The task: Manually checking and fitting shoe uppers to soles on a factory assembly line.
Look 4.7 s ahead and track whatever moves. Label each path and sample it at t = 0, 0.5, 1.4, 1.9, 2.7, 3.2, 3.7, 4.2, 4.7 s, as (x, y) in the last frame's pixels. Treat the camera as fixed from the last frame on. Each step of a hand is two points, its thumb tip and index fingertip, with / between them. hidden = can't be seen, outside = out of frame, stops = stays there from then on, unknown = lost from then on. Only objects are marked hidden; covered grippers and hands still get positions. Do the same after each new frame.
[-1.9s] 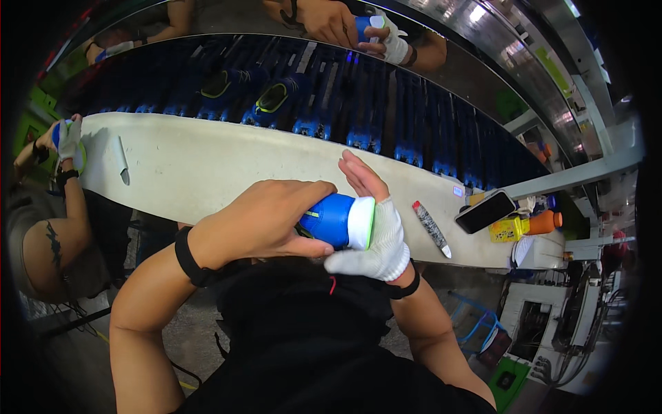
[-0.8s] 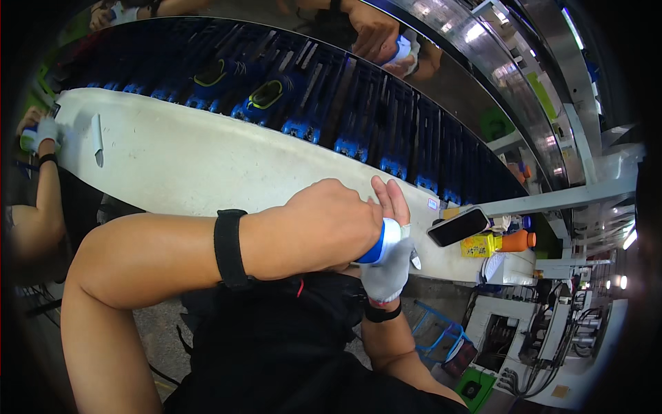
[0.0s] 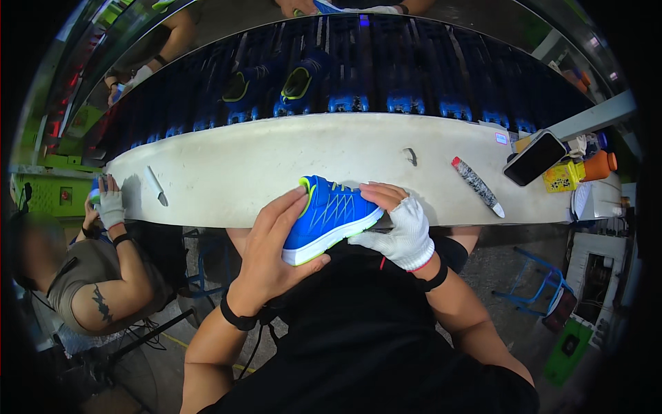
blue sneaker with white and lime sole: (329, 218) (326, 225) (428, 182) hidden hidden hidden hidden hidden hidden
blue shoe upper with lime laces: (302, 81) (302, 81) (302, 81) (302, 81) (304, 75) (297, 175) (320, 213) (292, 221) (300, 221)
white and lime shoe sole: hidden hidden hidden outside outside outside outside (337, 278) (317, 266)
left hand: (322, 257)/(309, 199) (319, 259)/(308, 211) (318, 198)/(311, 194) (308, 199)/(302, 195) (295, 85)/(284, 84) (270, 162)/(260, 146) (337, 230)/(339, 207) (299, 263)/(289, 256) (315, 280)/(288, 260)
right hand: (351, 237)/(364, 194) (351, 244)/(363, 201) (436, 229)/(500, 163) unknown

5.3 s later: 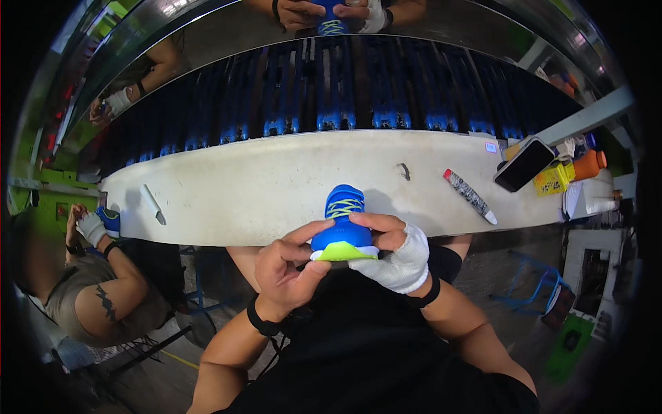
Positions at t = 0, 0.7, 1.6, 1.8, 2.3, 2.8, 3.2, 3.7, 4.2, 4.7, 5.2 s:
blue shoe upper with lime laces: (343, 219) (328, 234) (396, 237) (392, 239) (362, 246) (366, 255) (362, 267) (290, 248) (288, 212) (362, 232) (323, 247)
white and lime shoe sole: (344, 253) (322, 267) (398, 272) (409, 273) (394, 296) (370, 299) (375, 300) (353, 236) (333, 191) (393, 207) (364, 261)
left hand: (331, 262)/(307, 256) (324, 295)/(301, 222) (372, 272)/(380, 238) (384, 274)/(386, 254) (379, 306)/(377, 298) (374, 304)/(358, 272) (327, 254)/(338, 234) (331, 262)/(330, 199) (317, 231)/(300, 177) (374, 241)/(367, 188) (332, 292)/(349, 211)
right hand: (346, 263)/(378, 250) (354, 282)/(364, 261) (377, 305)/(413, 234) (386, 312)/(421, 246) (370, 316)/(392, 265) (378, 324)/(390, 295) (432, 285)/(420, 279) (335, 289)/(336, 170) (382, 161)/(361, 143) (429, 191)/(389, 153) (354, 271)/(371, 195)

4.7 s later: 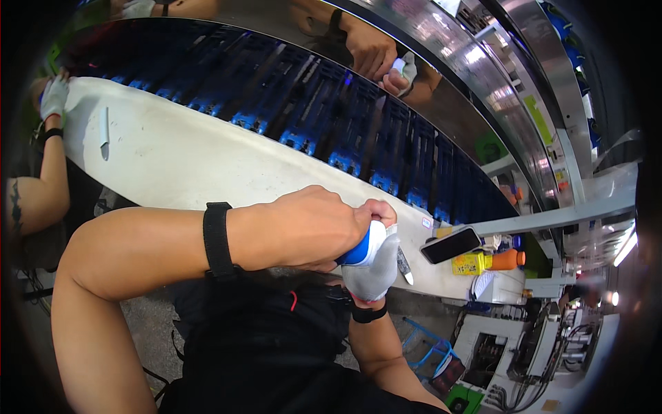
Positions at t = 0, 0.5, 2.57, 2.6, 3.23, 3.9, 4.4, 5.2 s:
blue shoe upper with lime laces: (354, 249) (319, 251) hidden hidden hidden hidden hidden hidden
white and lime shoe sole: (376, 240) (333, 275) hidden hidden hidden hidden hidden hidden
left hand: (330, 263)/(344, 220) (288, 294)/(331, 231) (181, 241)/(217, 207) (179, 240)/(215, 206) (169, 241)/(211, 214) (171, 231)/(205, 205) (173, 230)/(205, 196) (235, 162)/(236, 157)
right hand: (396, 238)/(368, 200) (304, 283)/(341, 226) (341, 280)/(344, 249) (341, 279)/(344, 248) (339, 286)/(341, 253) (341, 283)/(344, 248) (337, 277)/(343, 244) (334, 276)/(344, 242)

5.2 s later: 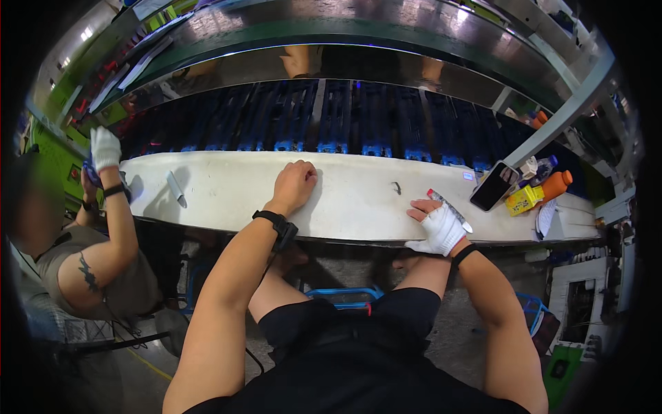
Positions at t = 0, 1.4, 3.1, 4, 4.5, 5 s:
navy shoe upper with pink laces: hidden hidden hidden hidden (322, 211) (330, 181)
white and navy shoe sole: hidden (135, 66) (291, 17) (264, 28) (327, 50) (410, 221)
left hand: (313, 179)/(312, 176) (248, 120)/(242, 129) (275, 143)/(277, 133) (192, 129)/(185, 118) (312, 227)/(334, 207) (336, 219)/(352, 200)
right hand: (411, 242)/(411, 212) (404, 241)/(408, 211) (319, 60)/(314, 22) (303, 44)/(289, 21) (348, 68)/(350, 47) (408, 241)/(423, 226)

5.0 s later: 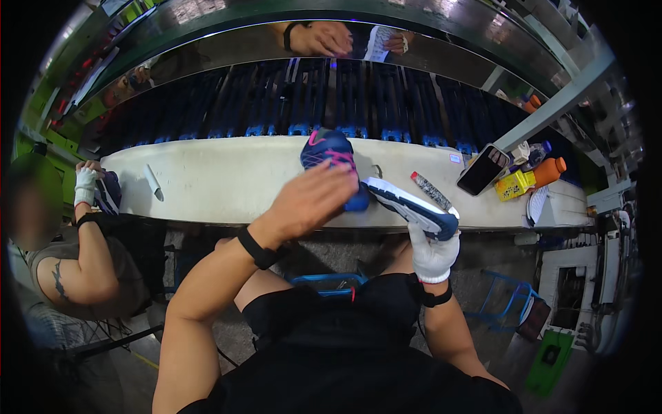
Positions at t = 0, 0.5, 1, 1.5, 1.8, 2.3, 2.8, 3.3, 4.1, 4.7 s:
navy shoe upper with pink laces: (333, 166) (334, 204) (337, 213) (330, 211) (315, 210) (289, 215) (280, 224) (269, 226) (284, 243) (341, 225)
white and navy shoe sole: (412, 207) (382, 257) (349, 258) (341, 264) (313, 259) (280, 257) (273, 257) (278, 246) (293, 279) (358, 275)
left hand: (337, 204)/(356, 185) (330, 229)/(315, 188) (339, 264)/(313, 246) (327, 258)/(297, 248) (300, 263)/(282, 215) (278, 252)/(267, 208) (267, 264)/(244, 213) (253, 270)/(229, 229) (260, 303)/(262, 238) (339, 278)/(324, 256)
right hand: (409, 227)/(424, 213) (406, 263)/(400, 243) (348, 269)/(365, 244) (337, 261)/(358, 243) (312, 253)/(339, 242) (320, 260)/(335, 245) (305, 245)/(319, 231) (270, 249)/(273, 232) (313, 264)/(331, 236) (336, 295)/(368, 242)

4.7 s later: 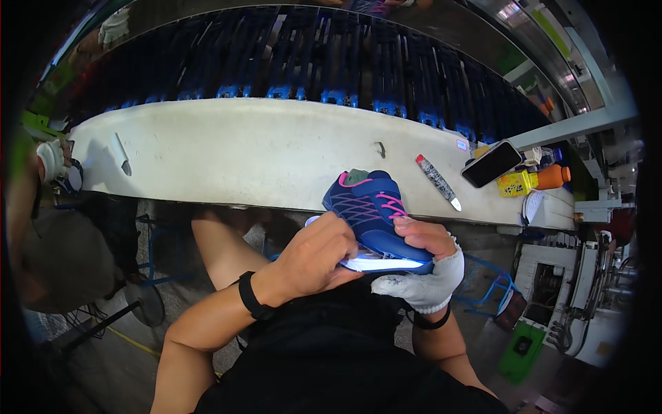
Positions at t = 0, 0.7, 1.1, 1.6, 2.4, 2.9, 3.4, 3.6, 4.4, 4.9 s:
navy shoe upper with pink laces: (372, 215) (361, 207) (295, 179) (313, 155) (403, 161) (369, 158) (362, 148) (365, 146) (352, 216) (278, 247)
white and navy shoe sole: (374, 264) (359, 240) (342, 176) (373, 157) (433, 157) (400, 148) (391, 148) (394, 147) (351, 247) (290, 286)
left hand: (363, 270)/(352, 249) (290, 215)/(302, 191) (301, 215)/(296, 144) (313, 186)/(308, 114) (380, 193)/(389, 129) (376, 158)/(374, 103) (359, 151)/(364, 90) (356, 151)/(368, 89) (342, 304)/(380, 203) (284, 316)/(271, 245)
right hand: (366, 292)/(407, 239) (436, 222)/(429, 227) (337, 227)/(351, 125) (409, 157)/(398, 104) (435, 158)/(425, 130) (439, 105)/(409, 78) (429, 96)/(403, 72) (374, 164)/(386, 138) (343, 226)/(372, 207) (296, 273)/(324, 249)

